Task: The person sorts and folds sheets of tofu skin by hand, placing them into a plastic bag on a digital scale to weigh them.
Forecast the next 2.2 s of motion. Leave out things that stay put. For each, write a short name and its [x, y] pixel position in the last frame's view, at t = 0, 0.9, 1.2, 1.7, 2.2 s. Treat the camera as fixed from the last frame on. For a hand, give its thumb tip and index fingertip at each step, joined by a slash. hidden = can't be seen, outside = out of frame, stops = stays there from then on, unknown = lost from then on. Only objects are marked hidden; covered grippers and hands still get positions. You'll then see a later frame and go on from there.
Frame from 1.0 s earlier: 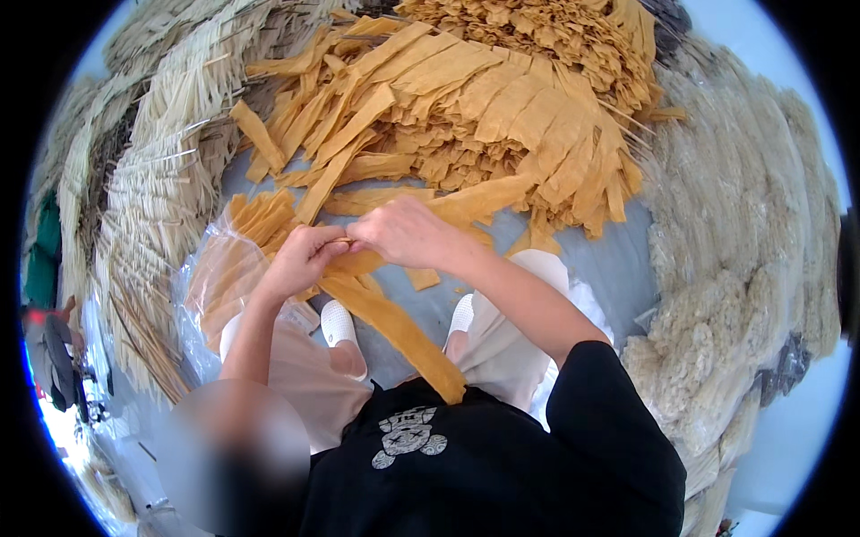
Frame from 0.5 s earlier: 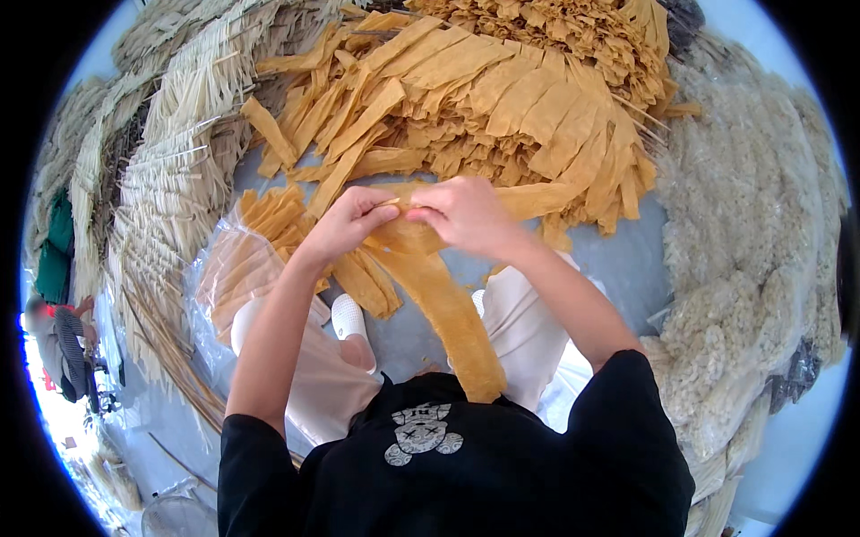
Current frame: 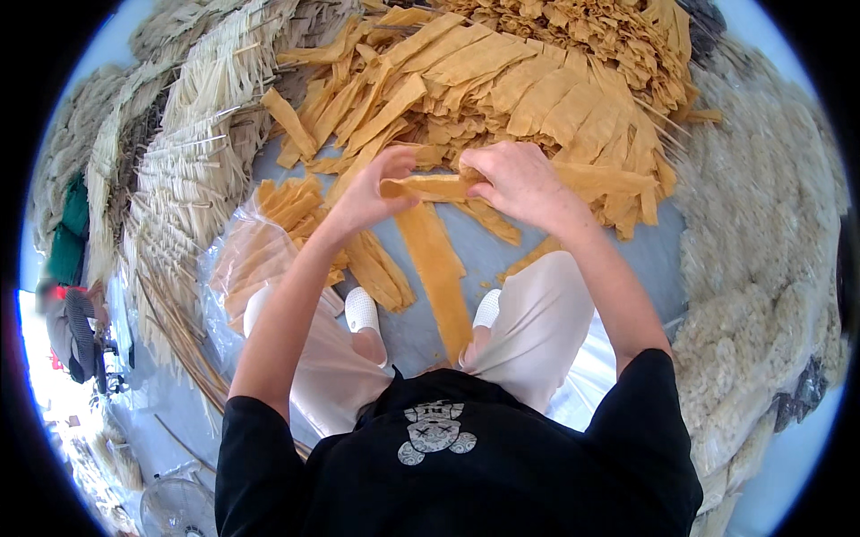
long yellow tofu skin sheet: [427, 189] [384, 179] [353, 158] [349, 170] [417, 223]
left hand: [418, 199]/[419, 152] [394, 191]/[411, 180] [362, 165]/[376, 143] [365, 179]/[373, 156] [420, 242]/[444, 226]
right hand: [473, 191]/[477, 173] [472, 171]/[474, 153] [431, 213]/[409, 175] [462, 187]/[436, 163] [486, 114]/[458, 94]

